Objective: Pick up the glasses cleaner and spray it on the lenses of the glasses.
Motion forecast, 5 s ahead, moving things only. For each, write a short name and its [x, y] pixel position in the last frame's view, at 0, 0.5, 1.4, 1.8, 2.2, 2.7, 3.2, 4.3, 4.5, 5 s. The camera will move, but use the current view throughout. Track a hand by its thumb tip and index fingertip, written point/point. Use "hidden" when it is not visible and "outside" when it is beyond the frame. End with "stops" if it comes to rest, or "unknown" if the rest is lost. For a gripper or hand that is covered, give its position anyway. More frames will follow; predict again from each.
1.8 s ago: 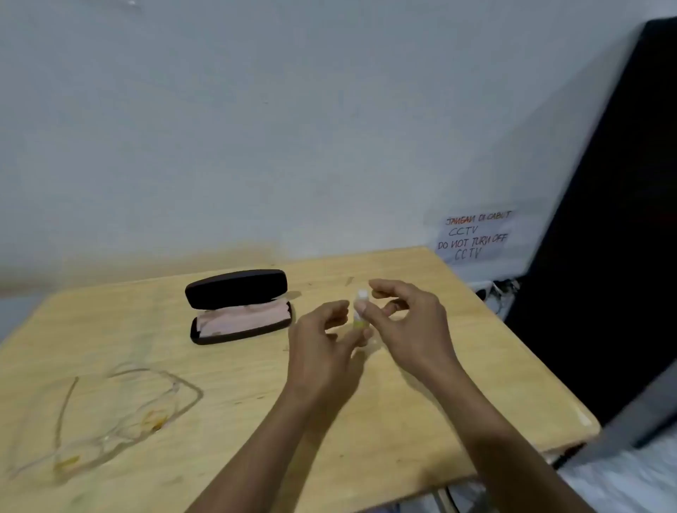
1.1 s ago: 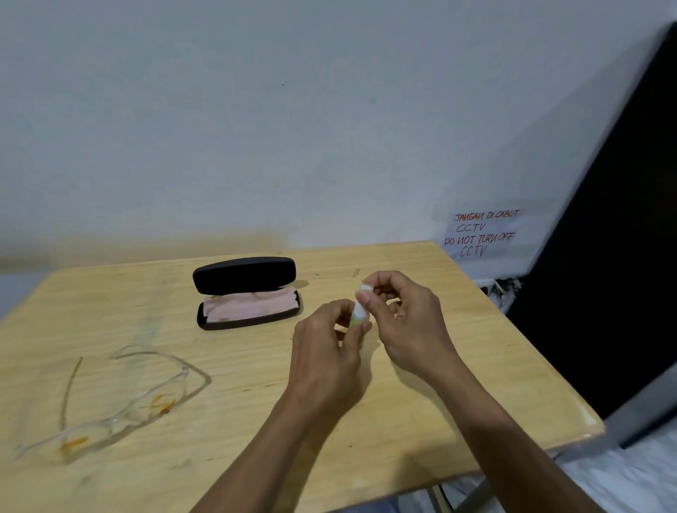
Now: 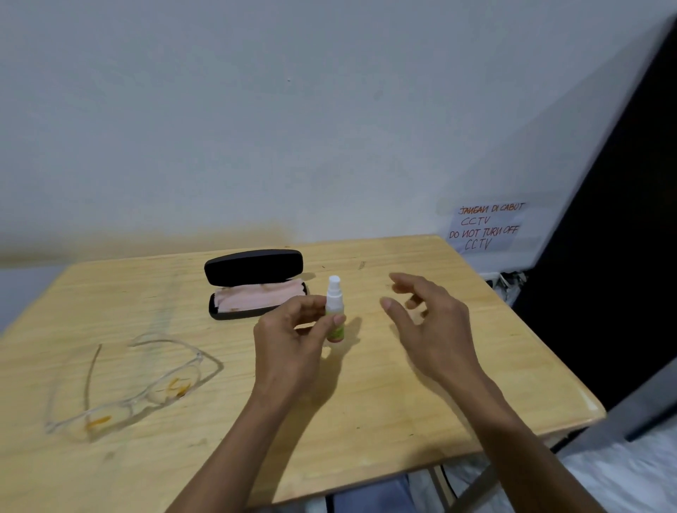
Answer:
small spray bottle with green label: [335, 311] [295, 295] [249, 329] [246, 322] [230, 299] [246, 308] [263, 303] [272, 337] [264, 340] [293, 298]
clear-framed glasses: [134, 398] [134, 398] [150, 382] [141, 343] [160, 330] [171, 316] [173, 315] [145, 267] [160, 274] [176, 291]
left hand: [340, 317]/[333, 305] [297, 299]/[289, 288] [142, 388]/[149, 373] [122, 347]/[131, 347] [141, 331]/[155, 336] [153, 321]/[158, 327] [156, 320]/[162, 325] [125, 272]/[138, 271] [134, 280]/[156, 277] [157, 300]/[168, 297]
right hand: [384, 300]/[392, 270] [286, 318]/[286, 253] [239, 337]/[246, 279] [235, 311]/[239, 258] [211, 299]/[207, 263] [206, 289]/[204, 254] [226, 273]/[224, 248] [258, 287]/[245, 274] [249, 290]/[231, 288] [287, 246]/[272, 241]

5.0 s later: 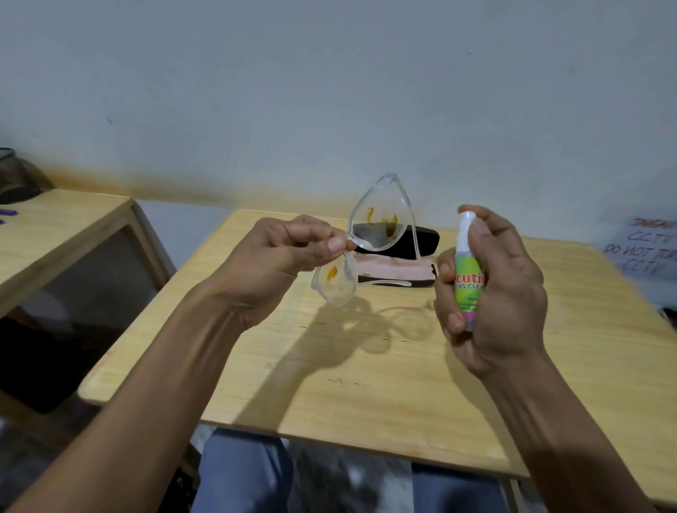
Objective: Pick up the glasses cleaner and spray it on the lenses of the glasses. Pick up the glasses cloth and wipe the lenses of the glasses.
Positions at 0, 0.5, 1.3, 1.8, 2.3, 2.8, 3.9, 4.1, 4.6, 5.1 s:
small spray bottle with green label: [468, 273] [472, 269] [513, 284] [519, 290] [524, 279] stops
clear-framed glasses: [354, 244] [345, 253] [338, 272] [344, 273] [339, 272] [332, 266] [334, 267] [341, 269] [363, 271] [367, 270]
pink glasses cloth: [395, 270] [395, 270] [395, 270] [395, 270] [395, 270] [391, 267] [393, 254] [408, 251] [417, 261] [405, 257]
left hand: [349, 248]/[355, 247] [332, 255]/[343, 258] [332, 265]/[332, 272] [340, 267]/[340, 274] [335, 266]/[336, 273] [329, 264]/[331, 268] [330, 264]/[333, 269] [338, 263]/[339, 269] [356, 266]/[358, 275] [363, 261]/[367, 274]
right hand: [473, 221]/[463, 213] [481, 222]/[470, 210] [512, 261]/[522, 257] [510, 266]/[534, 254] [421, 256]/[419, 256] [423, 257]/[418, 261] [423, 241]/[414, 235] [423, 226]/[412, 220] [416, 208]/[393, 208] [400, 234]/[387, 224]

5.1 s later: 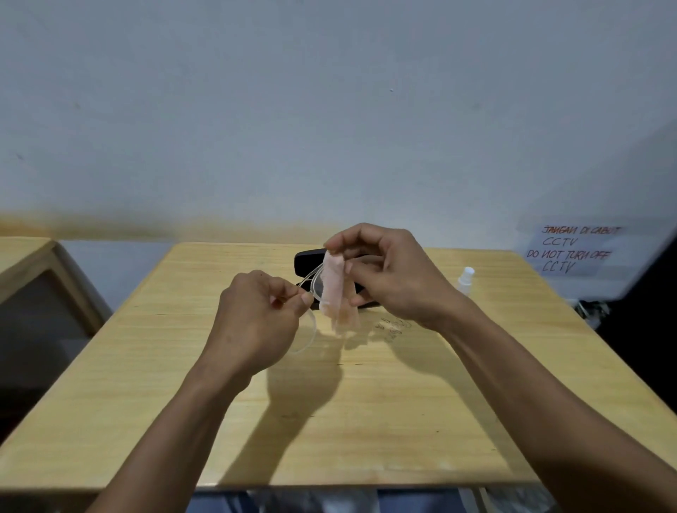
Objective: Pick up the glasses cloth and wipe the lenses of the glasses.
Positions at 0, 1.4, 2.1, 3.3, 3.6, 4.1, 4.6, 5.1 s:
pink glasses cloth: [337, 291] [338, 297] [335, 297] [339, 304] [344, 287] [323, 275] [340, 284] [348, 295]
right hand: [343, 260]/[330, 251] [326, 286]/[335, 262] [329, 281]/[336, 261] [322, 298]/[328, 282] [339, 260]/[348, 254] [308, 256]/[320, 247] [341, 255]/[345, 248] [339, 271]/[345, 265]

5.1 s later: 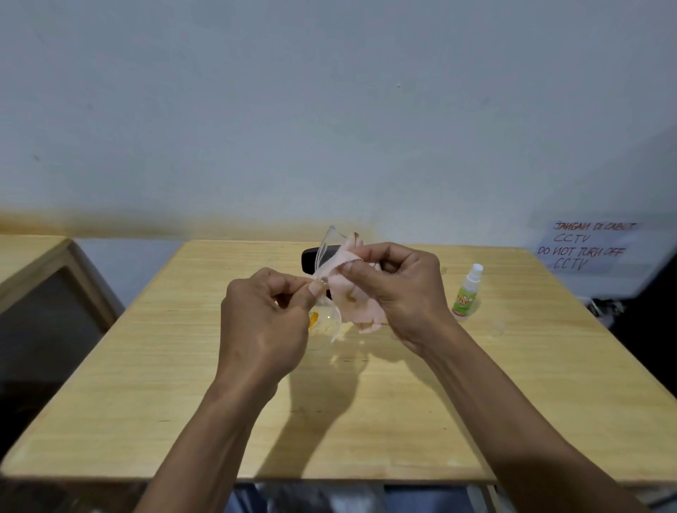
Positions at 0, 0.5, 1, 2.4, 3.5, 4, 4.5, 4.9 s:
clear-framed glasses: [323, 285] [307, 274] [314, 266] [302, 266] [306, 258] [315, 260] [306, 253] [320, 258]
pink glasses cloth: [353, 290] [356, 299] [327, 314] [326, 316] [334, 307] [338, 305] stops
left hand: [317, 280]/[321, 290] [300, 265]/[303, 274] [315, 269]/[312, 269] [303, 257]/[299, 269] [306, 253]/[303, 264] [318, 261]/[313, 277] [305, 248]/[301, 264] [322, 257]/[317, 276]
right hand: [345, 267]/[351, 261] [373, 276]/[352, 266] [325, 297]/[331, 292] [313, 314]/[326, 307] [319, 308]/[329, 295] [324, 282]/[340, 276] [321, 305]/[334, 299] [328, 277]/[344, 274]

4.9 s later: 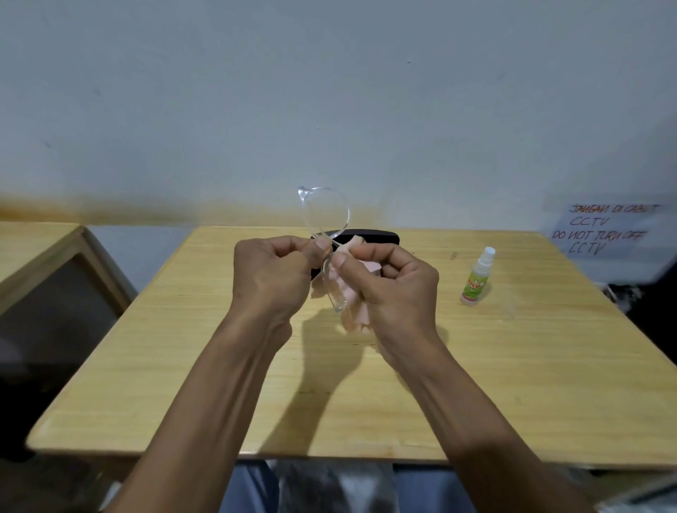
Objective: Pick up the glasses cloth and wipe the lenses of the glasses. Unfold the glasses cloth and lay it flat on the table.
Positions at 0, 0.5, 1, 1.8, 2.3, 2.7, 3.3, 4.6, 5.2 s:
clear-framed glasses: [328, 240] [315, 235] [326, 240] [316, 257] [298, 270] [262, 292] [257, 329] [227, 326] [227, 326]
pink glasses cloth: [350, 287] [348, 286] [337, 283] [362, 288] [374, 278] [380, 286] [377, 312] [387, 332] [392, 332]
left hand: [330, 239]/[325, 258] [317, 228]/[310, 248] [327, 240]/[320, 262] [320, 244]/[315, 265] [297, 257]/[290, 278] [264, 276]/[257, 288] [254, 317]/[249, 315] [383, 296]/[361, 291] [385, 293]/[383, 287]
right hand: [337, 259]/[352, 256] [335, 284]/[343, 271] [326, 275]/[333, 265] [357, 260]/[367, 251] [375, 252]/[380, 247] [382, 256]/[387, 251] [379, 279]/[381, 279] [386, 268]/[394, 278] [376, 269]/[377, 274]

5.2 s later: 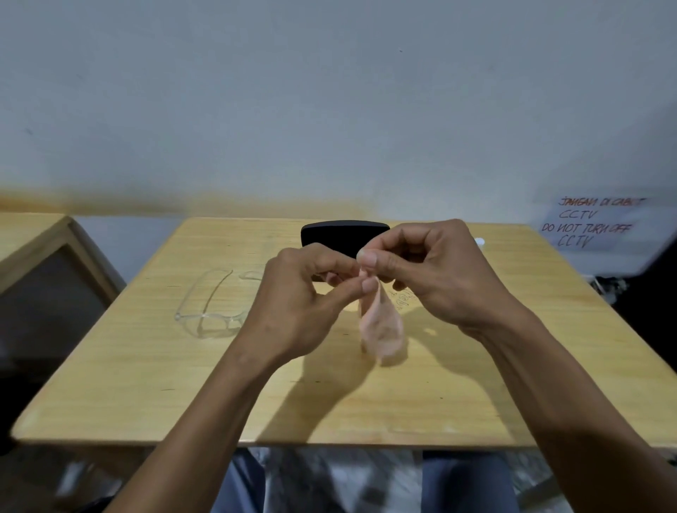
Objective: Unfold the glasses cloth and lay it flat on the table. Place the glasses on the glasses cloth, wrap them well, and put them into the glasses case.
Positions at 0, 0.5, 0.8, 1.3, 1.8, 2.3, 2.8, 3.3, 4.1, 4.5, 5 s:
pink glasses cloth: [380, 319] [349, 298] [350, 289] [348, 295] [353, 280] [355, 279] [382, 310] [353, 290] [368, 308] [368, 344] [365, 357]
left hand: [373, 281]/[372, 275] [344, 248]/[349, 273] [333, 246]/[336, 261] [336, 236]/[341, 258] [319, 242]/[322, 258] [313, 244]/[318, 263] [372, 249]/[365, 259] [305, 229]/[305, 240] [313, 320]/[315, 322] [326, 388]/[322, 388] [235, 288]/[221, 278]
right hand: [364, 257]/[366, 262] [348, 284]/[357, 274] [367, 261]/[362, 265] [338, 282]/[347, 273] [383, 239]/[384, 247] [398, 229]/[393, 241] [367, 240]/[377, 230] [396, 272]/[397, 272] [426, 322]/[430, 321] [426, 395]/[427, 392] [371, 307]/[372, 312]

